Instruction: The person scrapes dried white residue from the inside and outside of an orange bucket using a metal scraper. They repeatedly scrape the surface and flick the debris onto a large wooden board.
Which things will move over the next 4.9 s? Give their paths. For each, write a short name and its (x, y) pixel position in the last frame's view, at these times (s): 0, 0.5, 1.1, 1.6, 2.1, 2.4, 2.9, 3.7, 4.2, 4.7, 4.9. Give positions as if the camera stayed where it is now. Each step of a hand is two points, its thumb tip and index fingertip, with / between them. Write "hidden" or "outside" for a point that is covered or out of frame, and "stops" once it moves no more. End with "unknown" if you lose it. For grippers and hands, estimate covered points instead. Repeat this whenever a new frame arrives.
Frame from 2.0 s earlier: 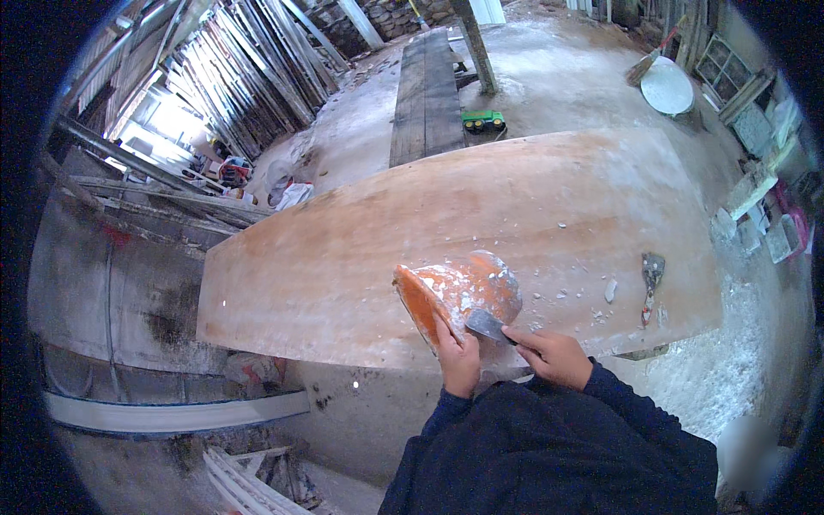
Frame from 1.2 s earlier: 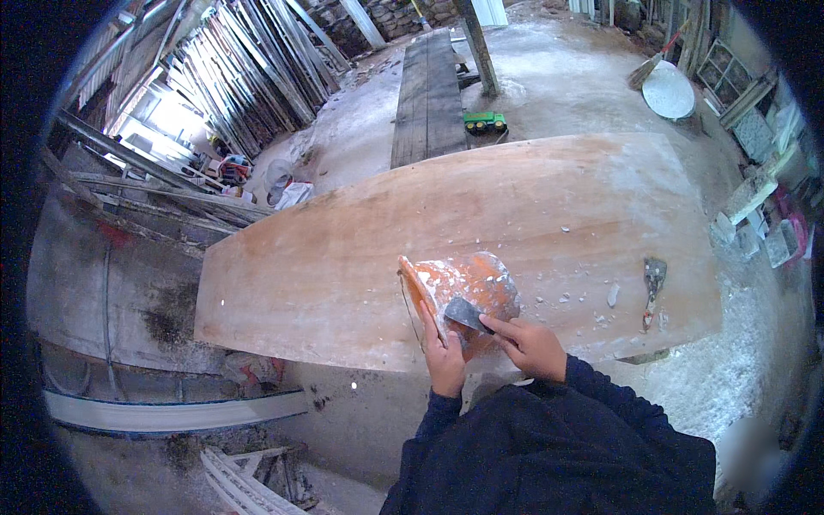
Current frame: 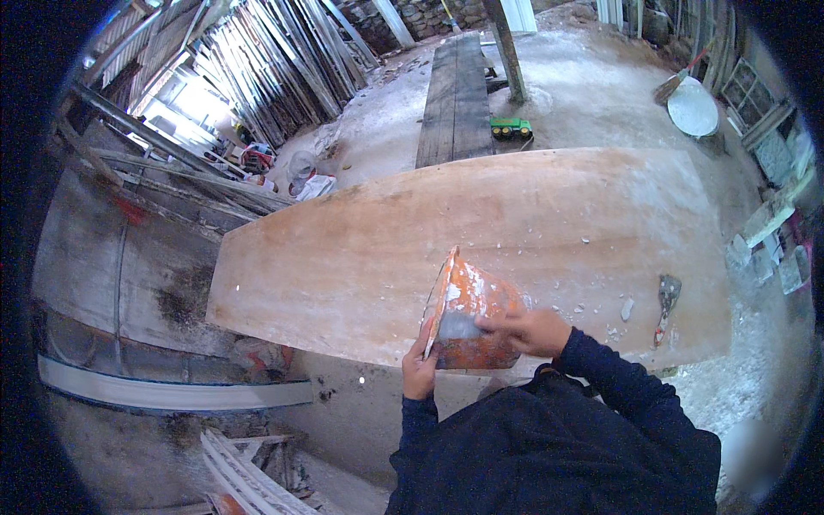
orange bucket: (474, 313) (473, 319) (478, 310) (481, 303) (487, 298) (492, 298) (484, 302) (486, 311) stops
metal scraper with gray blade: (465, 327) (466, 316) (505, 268) (501, 274) (537, 241) (539, 257) (472, 268) (483, 273) (482, 263) (480, 249) (479, 242)
left hand: (440, 344)/(428, 321) (438, 345)/(427, 322) (443, 318)/(432, 292) (449, 307)/(434, 280) (452, 303)/(435, 277) (467, 310)/(438, 279) (471, 304)/(447, 280) (460, 322)/(449, 298) (481, 337)/(452, 310) (505, 341)/(453, 310) (506, 341)/(453, 312)
right hand: (504, 334)/(484, 317) (504, 330)/(483, 315) (520, 287)/(520, 274) (525, 302)/(528, 290) (544, 277)/(553, 262) (548, 287)/(553, 269) (495, 296)/(490, 262) (503, 279)/(491, 265) (507, 275)/(495, 260) (498, 280)/(488, 262) (491, 293)/(479, 274)

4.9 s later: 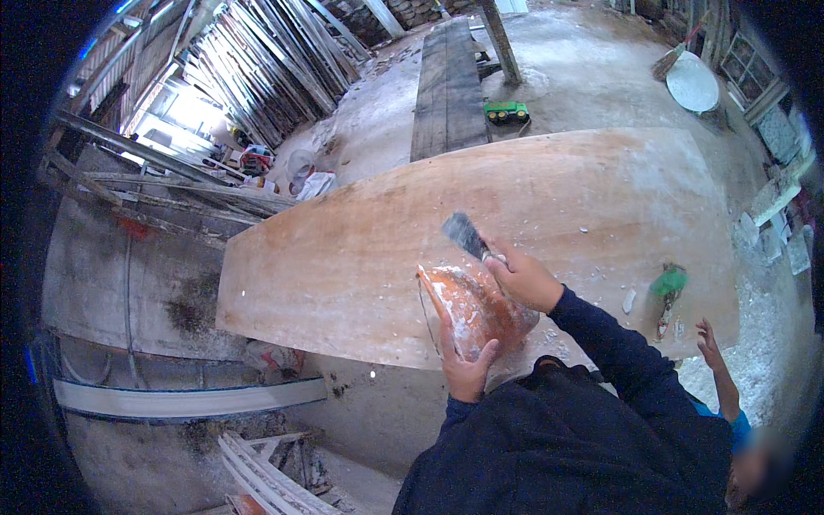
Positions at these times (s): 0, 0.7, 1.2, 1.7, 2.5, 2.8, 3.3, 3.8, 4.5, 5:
orange bucket: (476, 310) (469, 296) (473, 289) (469, 285) (473, 294) (473, 308) (473, 293) (487, 281) (487, 287) (491, 292)
metal scraper with gray blade: (469, 239) (488, 296) (482, 308) (484, 300) (507, 235) (504, 242) (520, 250) (506, 268) (513, 253) (520, 274)
left hand: (499, 341)/(445, 312) (453, 332)/(437, 302) (445, 297)/(434, 270) (433, 285)/(427, 262) (457, 331)/(440, 302) (467, 359)/(445, 326) (456, 331)/(434, 292) (483, 322)/(466, 298) (488, 329)/(461, 305) (501, 332)/(481, 319)
right hand: (482, 291)/(470, 272) (522, 326)/(502, 294) (513, 329)/(497, 304) (525, 309)/(499, 286) (513, 289)/(517, 244) (520, 301)/(523, 253) (544, 296)/(539, 252) (536, 307)/(521, 270) (540, 286)/(524, 262) (546, 308)/(530, 285)

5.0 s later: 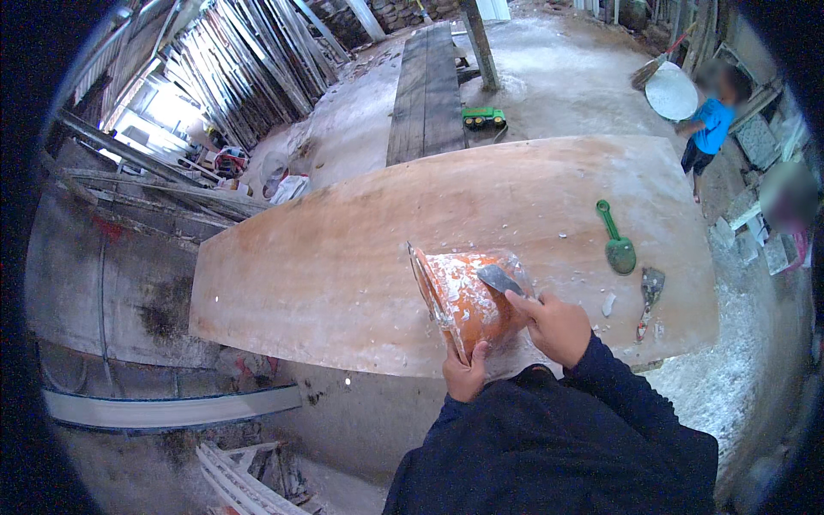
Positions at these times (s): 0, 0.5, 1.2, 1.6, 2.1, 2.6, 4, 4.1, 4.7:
orange bucket: (471, 300) (471, 303) (473, 290) (465, 294) (468, 307) (479, 317) stops
metal scraper with gray blade: (502, 283) (500, 282) (486, 307) (468, 275) (484, 296) (484, 285) (493, 288) (495, 294) (499, 304)
left hand: (482, 341)/(462, 327) (486, 349)/(466, 335) (460, 327)/(448, 311) (463, 335)/(449, 318) (471, 364)/(453, 348) (478, 370)/(446, 334) (467, 337)/(436, 305) (468, 339)/(436, 307) (481, 361)/(446, 333)
right hand: (528, 316)/(512, 294) (526, 313)/(512, 295) (522, 340)/(499, 320) (500, 311)/(478, 288) (517, 328)/(499, 307) (511, 311)/(496, 294) (514, 320)/(500, 303) (519, 326)/(504, 307) (530, 331)/(511, 311)

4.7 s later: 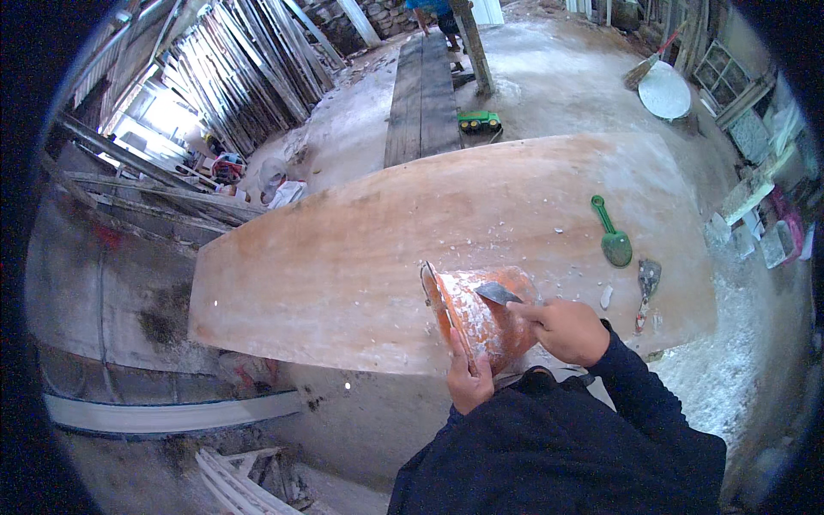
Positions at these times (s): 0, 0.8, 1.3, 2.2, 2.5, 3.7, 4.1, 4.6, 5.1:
orange bucket: (480, 317) (483, 320) (482, 322) (498, 305) (495, 304) (491, 304) (495, 309) (492, 311) (488, 327)
metal scraper with gray blade: (500, 296) (505, 307) (509, 310) (500, 308) (490, 300) (497, 295) (495, 286) (481, 276) (507, 304)
left hand: (483, 354)/(447, 327) (487, 365)/(452, 341) (493, 370)/(455, 339) (480, 325)/(455, 296) (473, 322)/(450, 292) (473, 319)/(451, 289) (473, 320)/(449, 288) (470, 333)/(451, 305) (453, 327)/(447, 291)
right hand: (531, 322)/(511, 303) (536, 338)/(518, 319) (544, 339)/(523, 320) (536, 344)/(516, 320) (523, 333)/(502, 309) (522, 325)/(508, 304) (523, 311)/(508, 299) (505, 300)/(490, 280) (539, 334)/(521, 315)

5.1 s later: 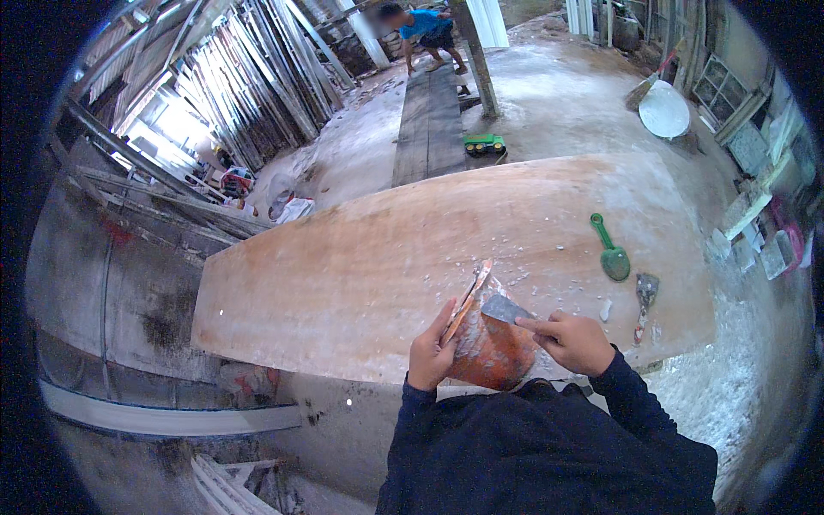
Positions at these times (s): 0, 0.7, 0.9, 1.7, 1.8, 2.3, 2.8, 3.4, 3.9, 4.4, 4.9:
orange bucket: (491, 335) (490, 333) (488, 331) (488, 330) (488, 330) (478, 319) (474, 317) (481, 309) (447, 296) (453, 295) (456, 300)
metal scraper with gray blade: (509, 312) (499, 310) (494, 302) (496, 302) (497, 301) (478, 291) (476, 305) (474, 288) (513, 284) (482, 310) (484, 306)
left hand: (456, 335)/(452, 300) (456, 330)/(455, 299) (454, 327)/(453, 297) (454, 320)/(451, 292) (455, 322)/(451, 295) (441, 307)/(430, 286) (426, 297)/(431, 288) (442, 284)/(441, 276) (399, 341)/(396, 325) (420, 326)/(419, 324) (453, 322)/(424, 305)
right hand: (539, 340)/(522, 322) (531, 340)/(513, 320) (524, 332)/(506, 312) (525, 329)/(510, 312) (526, 329)/(510, 312) (507, 323)/(491, 301) (505, 333)/(489, 314) (505, 317)/(487, 298) (537, 317)/(525, 295) (509, 340)/(493, 319) (508, 338)/(492, 315)

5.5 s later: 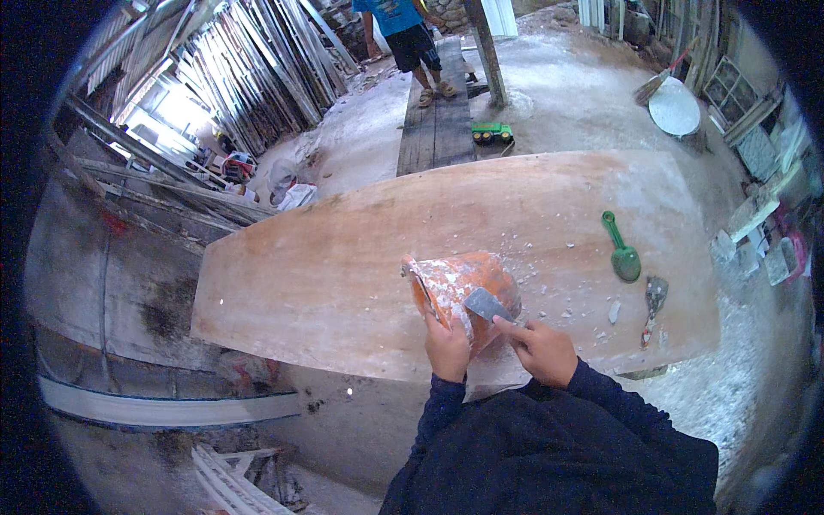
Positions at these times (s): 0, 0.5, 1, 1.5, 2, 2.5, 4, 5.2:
orange bucket: (463, 299) (460, 300) (458, 310) (461, 318) (468, 325) (476, 329) (477, 296) (480, 301)
metal scraper with gray blade: (488, 308) (473, 289) (473, 288) (475, 296) (482, 305) (502, 339) (516, 330) (512, 298)
left hand: (456, 315)/(424, 298) (458, 321)/(426, 305) (469, 334)/(439, 319) (481, 353)/(456, 336) (498, 370)/(470, 354) (475, 352)/(457, 321) (478, 347)/(465, 327) (492, 352)/(478, 341)
right hand: (513, 343)/(498, 320) (496, 326)/(482, 303) (498, 317)/(483, 301) (503, 326)/(487, 307) (514, 330)/(498, 316) (535, 366)/(516, 347) (534, 364)/(524, 341) (534, 335)/(521, 311)

